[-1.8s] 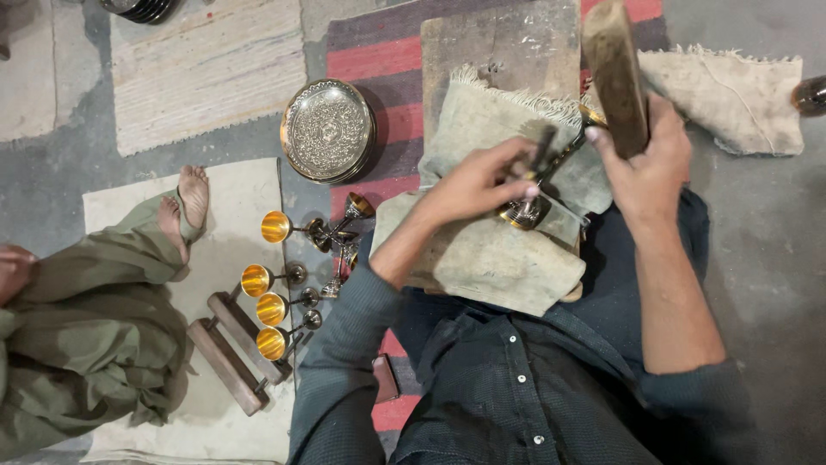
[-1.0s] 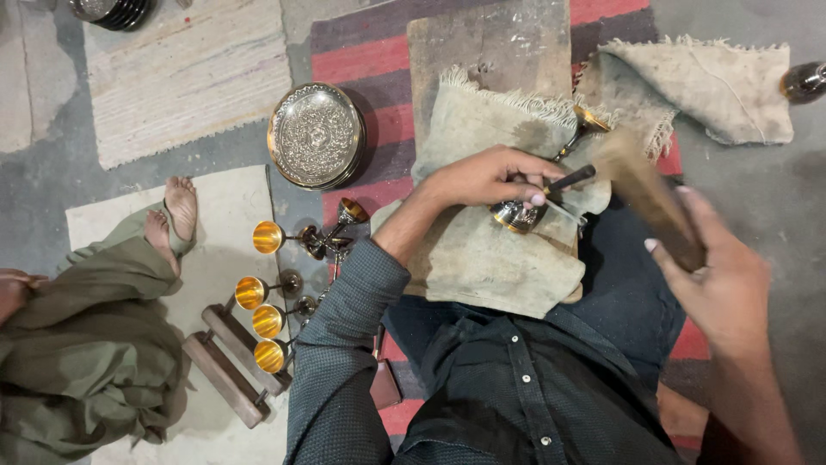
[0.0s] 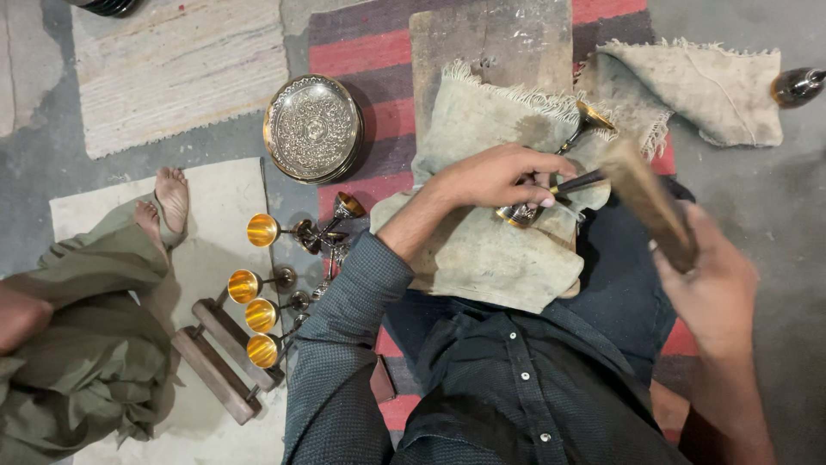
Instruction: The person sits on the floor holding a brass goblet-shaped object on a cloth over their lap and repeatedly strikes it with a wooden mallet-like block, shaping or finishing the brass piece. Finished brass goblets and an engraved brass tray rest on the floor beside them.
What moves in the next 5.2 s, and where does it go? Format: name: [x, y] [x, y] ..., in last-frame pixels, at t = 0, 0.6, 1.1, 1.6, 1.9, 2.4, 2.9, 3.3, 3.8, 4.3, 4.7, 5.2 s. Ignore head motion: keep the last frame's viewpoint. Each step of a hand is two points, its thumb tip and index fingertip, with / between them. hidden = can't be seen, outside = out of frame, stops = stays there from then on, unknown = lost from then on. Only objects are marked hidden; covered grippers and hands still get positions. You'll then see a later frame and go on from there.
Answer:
wooden mallet block: [649, 207] [750, 222] [753, 215] [653, 214] [749, 217] [662, 219] [688, 191] [700, 182] [623, 195] [710, 184] [724, 180] [646, 193]
dark metal chisel: [572, 185] [579, 184] [578, 184] [577, 185] [577, 185] [565, 168] [549, 181] [545, 184] [547, 185] [552, 183] [553, 181] [554, 176]
left hand: [554, 204]/[582, 174] [556, 204]/[582, 173] [556, 202]/[584, 176] [557, 205]/[587, 179] [554, 201]/[584, 177] [553, 191]/[571, 161] [537, 207]/[550, 169] [535, 210]/[544, 174] [536, 208]/[550, 169] stops
right hand: [654, 245]/[697, 213] [671, 229]/[700, 218] [657, 238]/[694, 220] [658, 245]/[699, 219] [663, 241]/[692, 235] [661, 261]/[698, 221] [647, 235]/[688, 219] [648, 227]/[679, 186] [647, 227]/[678, 188] [650, 230]/[683, 201] [652, 227]/[684, 200] [675, 233]/[696, 195]

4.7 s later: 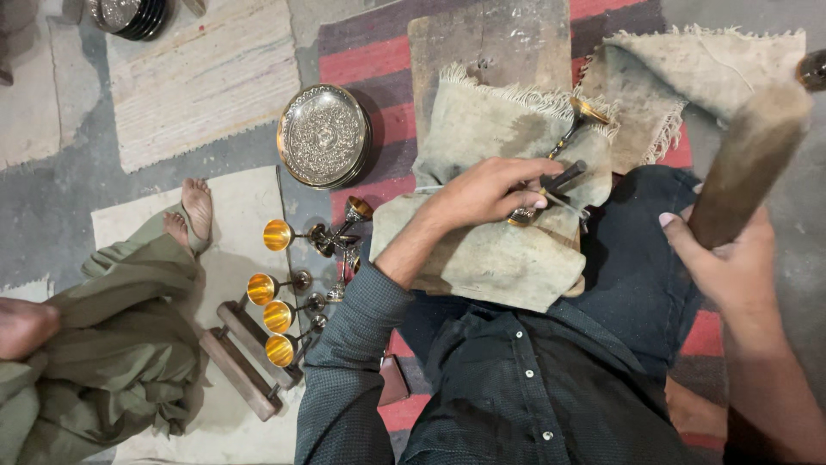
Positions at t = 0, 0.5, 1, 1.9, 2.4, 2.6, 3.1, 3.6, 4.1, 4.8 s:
wooden mallet block: [746, 171] [663, 187] [681, 197] [720, 207] [750, 208] [755, 214] [674, 218] [741, 224] [652, 210] [634, 165]
dark metal chisel: [561, 178] [563, 174] [549, 167] [573, 191] [574, 192] [576, 192] [578, 192] [576, 189] [534, 168] [534, 179]
left hand: [546, 205]/[562, 165] [547, 200]/[561, 164] [539, 199]/[550, 161] [549, 211]/[576, 179] [546, 208]/[577, 181] [545, 207]/[576, 182] [545, 207]/[579, 182] [550, 207]/[576, 177] [538, 192]/[529, 153] [540, 196]/[534, 162]
right hand: [669, 222]/[703, 193] [695, 228]/[716, 187] [653, 253]/[696, 206] [658, 241]/[698, 215] [664, 247]/[698, 226] [668, 251]/[701, 224] [675, 252]/[712, 227] [681, 246]/[705, 245] [652, 245]/[686, 196] [690, 186]/[704, 135]

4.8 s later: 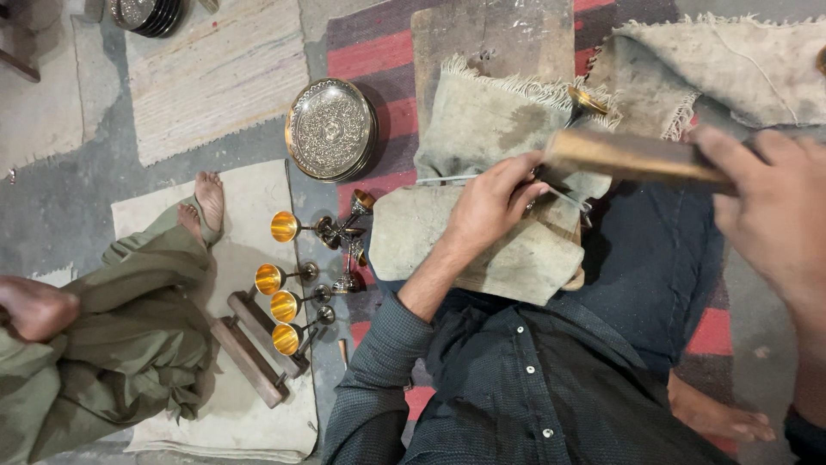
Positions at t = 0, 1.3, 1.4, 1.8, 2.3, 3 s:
wooden mallet block: [641, 159] [673, 153] [663, 156] [679, 148] [623, 129] [551, 70]
dark metal chisel: [539, 173] [553, 168] [553, 168] [552, 167] [473, 163] [521, 148]
left hand: [545, 190]/[539, 156] [550, 191]/[550, 157] [550, 190]/[549, 156] [552, 187]/[548, 157] [491, 181]/[479, 160] [534, 184]/[522, 147]
right hand: [700, 180]/[715, 128] [702, 197]/[709, 143] [691, 189]/[708, 132] [700, 183]/[724, 123] [638, 171]/[658, 115] [600, 115]/[618, 98]

